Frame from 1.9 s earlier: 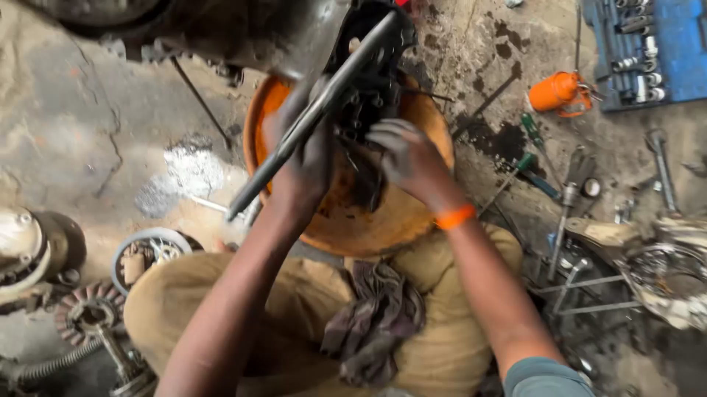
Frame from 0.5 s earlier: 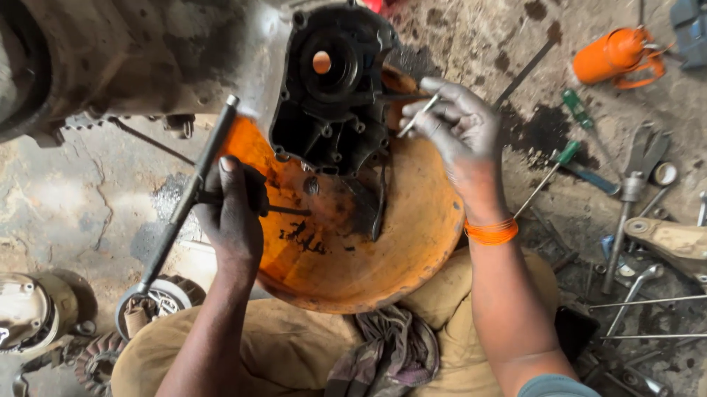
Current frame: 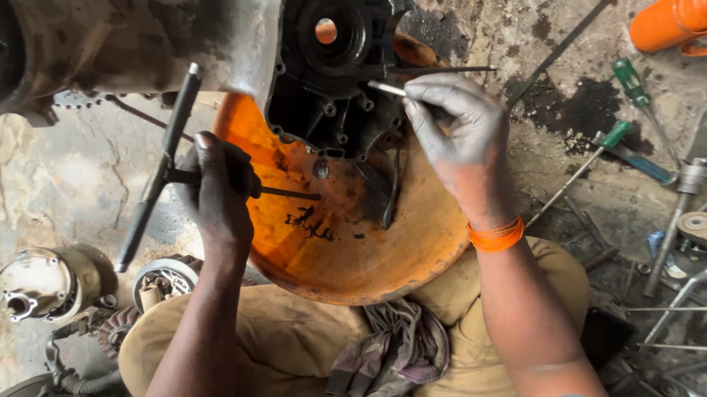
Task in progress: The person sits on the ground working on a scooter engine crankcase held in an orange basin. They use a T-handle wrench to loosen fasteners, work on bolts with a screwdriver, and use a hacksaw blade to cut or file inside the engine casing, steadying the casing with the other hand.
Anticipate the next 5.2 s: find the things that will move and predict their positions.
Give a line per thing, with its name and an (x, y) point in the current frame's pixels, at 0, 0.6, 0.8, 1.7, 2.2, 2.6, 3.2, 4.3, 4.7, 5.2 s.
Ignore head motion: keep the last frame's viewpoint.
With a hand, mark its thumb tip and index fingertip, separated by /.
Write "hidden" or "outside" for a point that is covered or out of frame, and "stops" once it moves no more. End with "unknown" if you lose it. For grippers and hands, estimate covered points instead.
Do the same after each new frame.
metal T-handle socket wrench: (177, 176) (189, 184) (193, 186) (195, 186) (197, 185) (201, 183) (204, 185) (250, 194) (303, 188) (421, 235)
long silver bolt: (391, 89) (354, 118) (344, 122) (337, 122) (327, 120) (325, 117) (324, 122) (313, 130) (280, 125) (280, 125)
left hand: (201, 139)/(243, 167) (215, 147)/(251, 171) (219, 150)/(253, 174) (225, 153)/(258, 177) (228, 152)/(260, 173) (233, 154)/(264, 175) (234, 156)/(261, 169) (269, 177)/(283, 180) (299, 177)/(310, 173) (505, 225)/(471, 195)
right hand: (409, 101)/(409, 89) (370, 127)/(368, 120) (362, 133)/(359, 125) (349, 136)/(352, 119) (321, 123)/(361, 141) (324, 123)/(358, 137) (319, 129)/(345, 120) (298, 132)/(338, 147) (338, 151)/(352, 143) (511, 375)/(497, 342)

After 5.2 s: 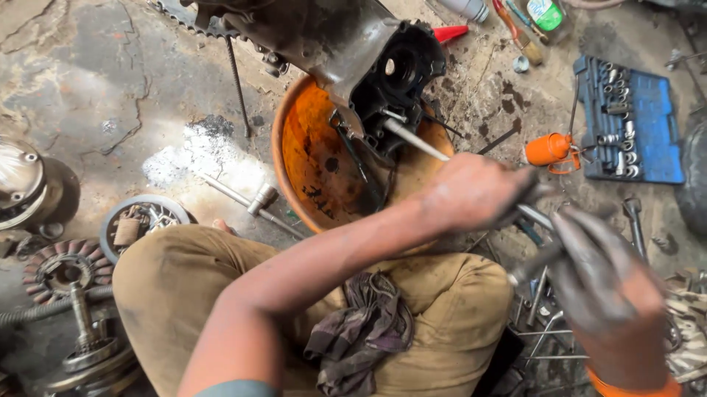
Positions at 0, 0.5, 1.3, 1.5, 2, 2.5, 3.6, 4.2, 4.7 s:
metal T-handle socket wrench: (497, 193) (531, 216) (533, 211) (533, 213) (527, 208) (528, 192) (531, 203) (537, 191) (534, 184)
left hand: (537, 198)/(511, 188) (559, 228)/(555, 214) (566, 226)/(556, 211) (561, 225)/(561, 209) (575, 233)/(559, 214) (587, 213)/(560, 201) (582, 232)/(571, 207) (589, 217)/(567, 200) (563, 199)/(560, 183)
right hand: (554, 251)/(567, 217) (631, 323)/(629, 286) (645, 337)/(620, 297) (645, 346)/(616, 294) (630, 342)/(610, 293) (670, 297)/(650, 268) (650, 309)/(662, 274) (690, 287)/(703, 260) (674, 268)/(674, 231)

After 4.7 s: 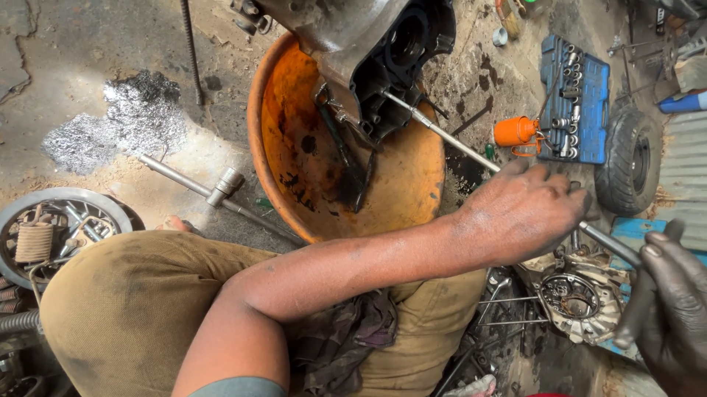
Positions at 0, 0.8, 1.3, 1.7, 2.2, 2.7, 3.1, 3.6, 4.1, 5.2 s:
metal T-handle socket wrench: (535, 195) (533, 210) (526, 207) (527, 215) (530, 209) (520, 211) (535, 204) (535, 204) (530, 196) (530, 190)
left hand: (567, 216)/(565, 200) (559, 217)/(558, 200) (566, 210)/(598, 197) (588, 247)/(636, 242) (590, 249)/(634, 247) (584, 254)/(602, 239) (582, 216)/(587, 197) (590, 229)/(574, 209) (565, 214)/(574, 201) (564, 205)/(574, 190)
right hand: (639, 283)/(652, 255) (618, 306)/(616, 294) (607, 313)/(675, 286) (619, 317)/(638, 300) (626, 312)/(645, 297) (615, 304)/(622, 286) (602, 325)/(637, 302) (622, 303)/(615, 275) (638, 336)/(656, 362) unknown

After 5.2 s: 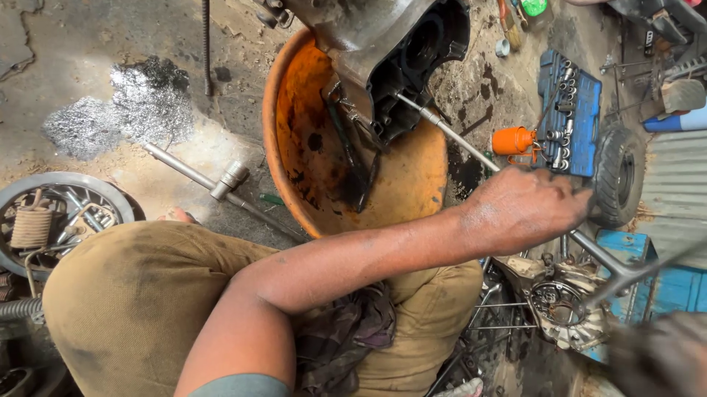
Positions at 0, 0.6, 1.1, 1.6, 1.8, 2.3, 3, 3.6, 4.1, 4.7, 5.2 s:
metal T-handle socket wrench: (528, 196) (533, 198) (536, 191) (540, 185) (533, 191) (512, 185) (529, 206) (531, 201) (525, 197) (528, 197) (538, 186)
left hand: (560, 212)/(570, 198) (559, 206)/(570, 193) (559, 202)/(565, 192) (567, 186)/(559, 175) (546, 191)/(547, 184) (554, 197)/(552, 187) (565, 230)/(585, 217) (566, 218)/(571, 208) (574, 232)/(552, 212) (546, 211)/(553, 198) (544, 196)/(551, 188)

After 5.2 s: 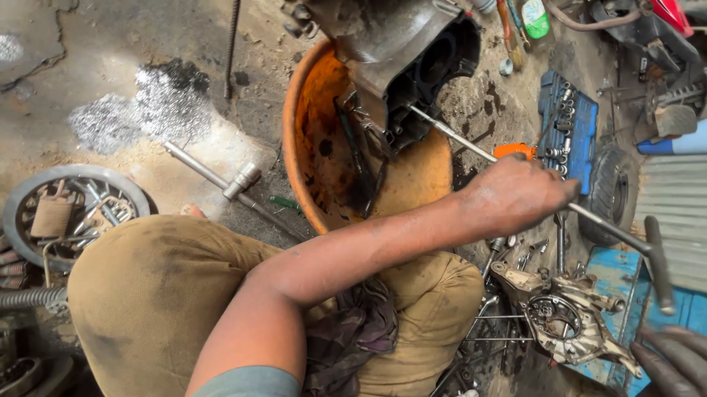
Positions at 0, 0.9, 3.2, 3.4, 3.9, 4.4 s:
metal T-handle socket wrench: (541, 187) (525, 195) (520, 176) (518, 173) (507, 128) (546, 106)
long silver bolt: (422, 114) (422, 114) (429, 78) hidden hidden hidden
left hand: (547, 198)/(554, 190) (544, 205)/(555, 189) (539, 169)/(545, 160) (548, 167)/(539, 155) (542, 117)/(525, 115) (563, 113)/(541, 115)
right hand: (633, 368)/(640, 343) (611, 329)/(613, 287) unknown

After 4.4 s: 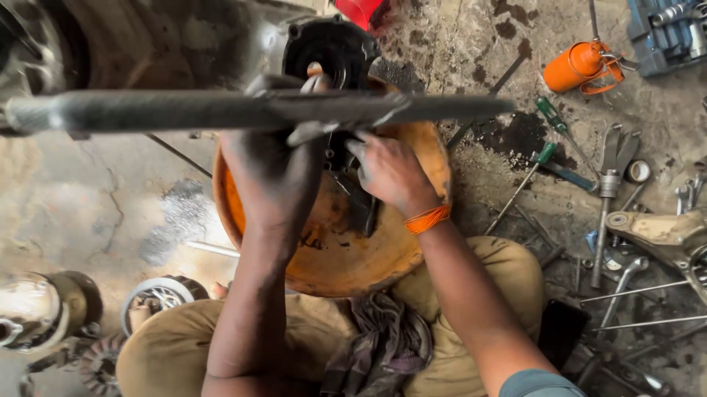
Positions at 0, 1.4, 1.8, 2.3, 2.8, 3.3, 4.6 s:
metal T-handle socket wrench: (289, 115) (285, 211) stops
left hand: (319, 102)/(314, 114) (311, 178)/(309, 201) (309, 179)/(310, 199) (309, 177)/(308, 199) (311, 177)/(308, 201) stops
right hand: (370, 168)/(350, 145) (390, 123)/(389, 116) (390, 125)/(389, 119) (390, 128)/(388, 121) (392, 130)/(390, 124) (390, 132)/(390, 123) (369, 125)/(397, 146)

